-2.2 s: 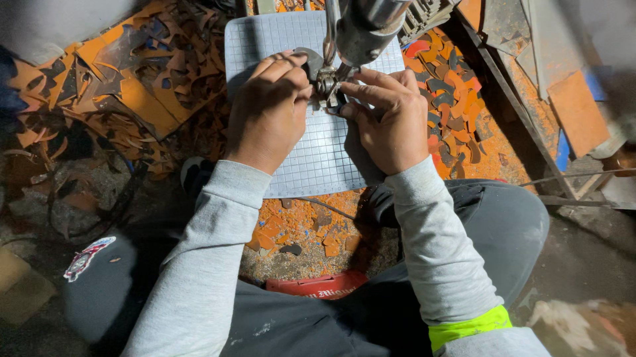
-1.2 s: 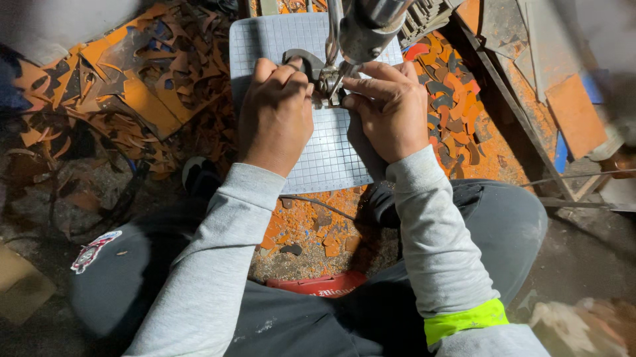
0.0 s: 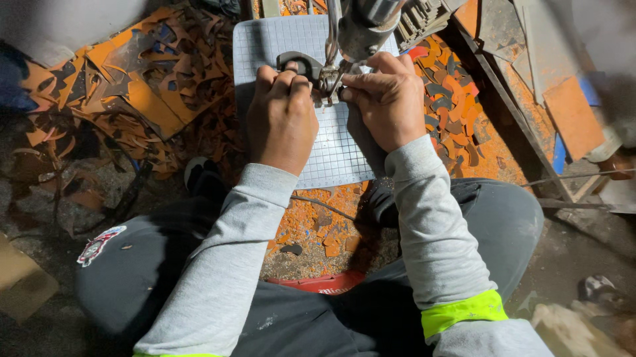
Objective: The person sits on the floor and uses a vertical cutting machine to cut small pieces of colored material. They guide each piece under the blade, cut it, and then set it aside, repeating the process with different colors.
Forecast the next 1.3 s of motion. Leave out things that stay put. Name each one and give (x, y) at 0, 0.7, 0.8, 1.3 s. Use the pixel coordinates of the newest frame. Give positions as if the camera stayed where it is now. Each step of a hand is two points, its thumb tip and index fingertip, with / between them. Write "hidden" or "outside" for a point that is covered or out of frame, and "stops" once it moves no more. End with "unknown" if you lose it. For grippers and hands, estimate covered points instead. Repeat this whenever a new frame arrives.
dark gray curved piece: (303, 61) (296, 51) (296, 51) (383, 45)
left hand: (306, 90)/(302, 80) (185, 102)/(180, 89) (183, 100)/(173, 78) (301, 92)/(306, 83)
right hand: (345, 95)/(346, 76) (350, 75)/(355, 59) (350, 70)/(362, 33) (402, 56)/(399, 60)

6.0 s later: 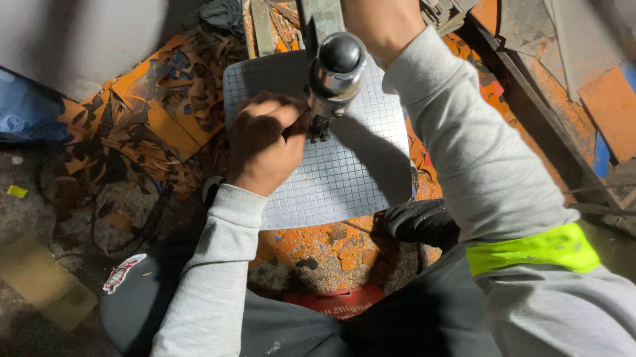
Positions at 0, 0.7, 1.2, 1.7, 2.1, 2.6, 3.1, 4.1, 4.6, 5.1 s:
brown curved piece with orange back: hidden hidden hidden hidden (305, 257) (333, 175) (368, 174) (333, 150) stops
left hand: (297, 125)/(301, 115) (220, 157)/(218, 156) (293, 244)/(286, 247) (292, 242)/(288, 236) (281, 187)/(281, 189) (328, 211)/(315, 175) (346, 209)/(321, 165) (320, 182)/(318, 170) stops

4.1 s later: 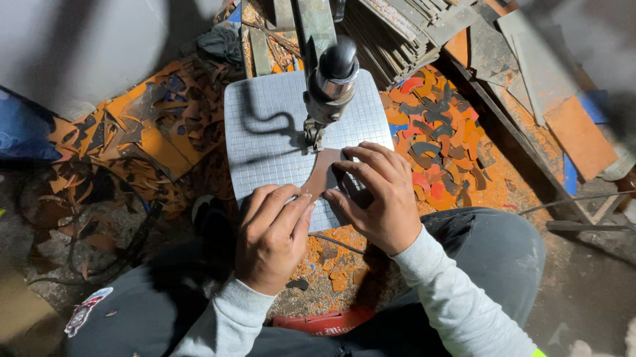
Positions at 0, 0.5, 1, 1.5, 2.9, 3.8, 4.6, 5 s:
brown curved piece with orange back: (322, 174) (320, 171) (319, 169) (320, 168) (322, 166) (323, 159) stops
left hand: (308, 207)/(306, 195) (309, 204)/(306, 192) (308, 205)/(306, 193) (304, 204)/(304, 193) (309, 202)/(307, 190) (315, 196)/(312, 184) (317, 191)/(312, 184) (300, 195)/(306, 179)
right hand: (331, 194)/(340, 163) (328, 190)/(337, 160) (329, 188)/(334, 159) (330, 185)/(332, 157) (331, 179)/(339, 155) (325, 185)/(339, 154) (329, 180)/(338, 149) (321, 198)/(332, 170)

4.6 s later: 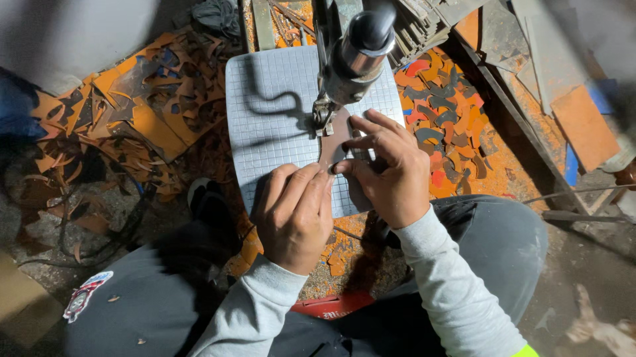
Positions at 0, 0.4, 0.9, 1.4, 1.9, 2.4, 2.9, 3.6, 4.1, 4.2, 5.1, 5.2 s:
brown curved piece with orange back: (335, 139) (336, 142) (333, 143) (332, 142) (333, 139) (332, 135) (331, 129) (326, 118) (315, 101) (315, 101) (308, 93) (308, 93)
left hand: (328, 178)/(323, 169) (310, 181)/(318, 164) (294, 138)/(294, 85) (291, 142)/(301, 92) (289, 140)/(302, 104) (286, 137)/(304, 118) (287, 137)/(302, 111) (288, 137)/(302, 112) (287, 134)/(300, 109) (286, 134)/(299, 109) stops
right hand: (339, 166)/(351, 134) (331, 184)/(343, 156) (328, 177)/(342, 153) (332, 174)/(342, 151) (332, 169)/(343, 142) (332, 165)/(340, 138) (334, 160)/(340, 133) (338, 152)/(341, 130) (340, 148)/(342, 128) (339, 147)/(341, 128) (340, 140)/(343, 123) (340, 139)/(342, 122)

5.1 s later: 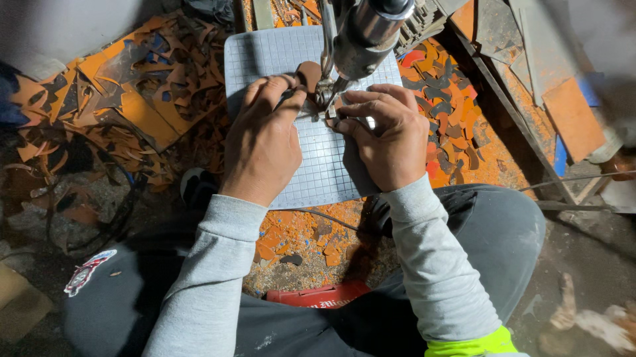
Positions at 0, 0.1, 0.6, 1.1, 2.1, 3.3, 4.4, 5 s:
brown curved piece with orange back: (311, 77) (311, 77) (309, 76) (308, 74) (303, 65) hidden hidden hidden
orange flared piece: hidden hidden hidden hidden hidden hidden (299, 257) (314, 209)
left hand: (289, 117)/(298, 92) (289, 115)/(298, 91) (289, 113)/(296, 91) (287, 113)/(295, 90) (302, 115)/(291, 100) (277, 236)/(262, 243) (255, 209)/(241, 211) (300, 207)/(304, 197)
right hand: (343, 126)/(346, 108) (343, 125)/(346, 107) (344, 121)/(346, 105) (345, 118)/(346, 102) (350, 101)/(356, 90) (290, 229)/(289, 225) (312, 253)/(303, 249) (359, 219)/(347, 201)

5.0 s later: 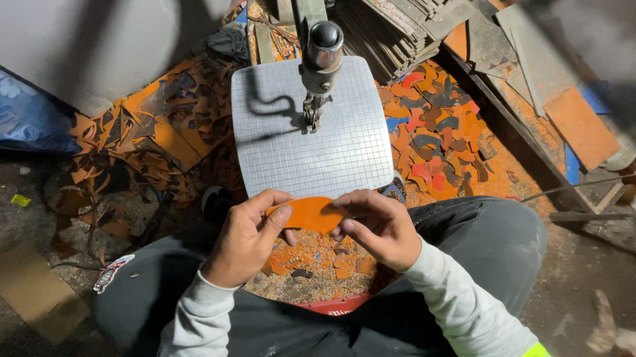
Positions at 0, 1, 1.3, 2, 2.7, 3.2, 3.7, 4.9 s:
orange flared piece: (309, 213) (304, 147) (300, 142) (298, 136) (298, 138) (298, 138) (297, 140) (301, 142)
left hand: (294, 211)/(300, 203) (276, 147)/(286, 135) (263, 140)/(268, 128) (278, 152)/(282, 145) (272, 156)/(274, 150) (272, 156)/(273, 152) (279, 160)/(279, 157) (291, 100)/(292, 86)
right hand: (351, 221)/(339, 205) (331, 167)/(332, 148) (335, 165)/(332, 146) (335, 175)/(326, 153) (334, 175)/(326, 154) (335, 175)/(327, 153) (336, 178)/(327, 153) outside

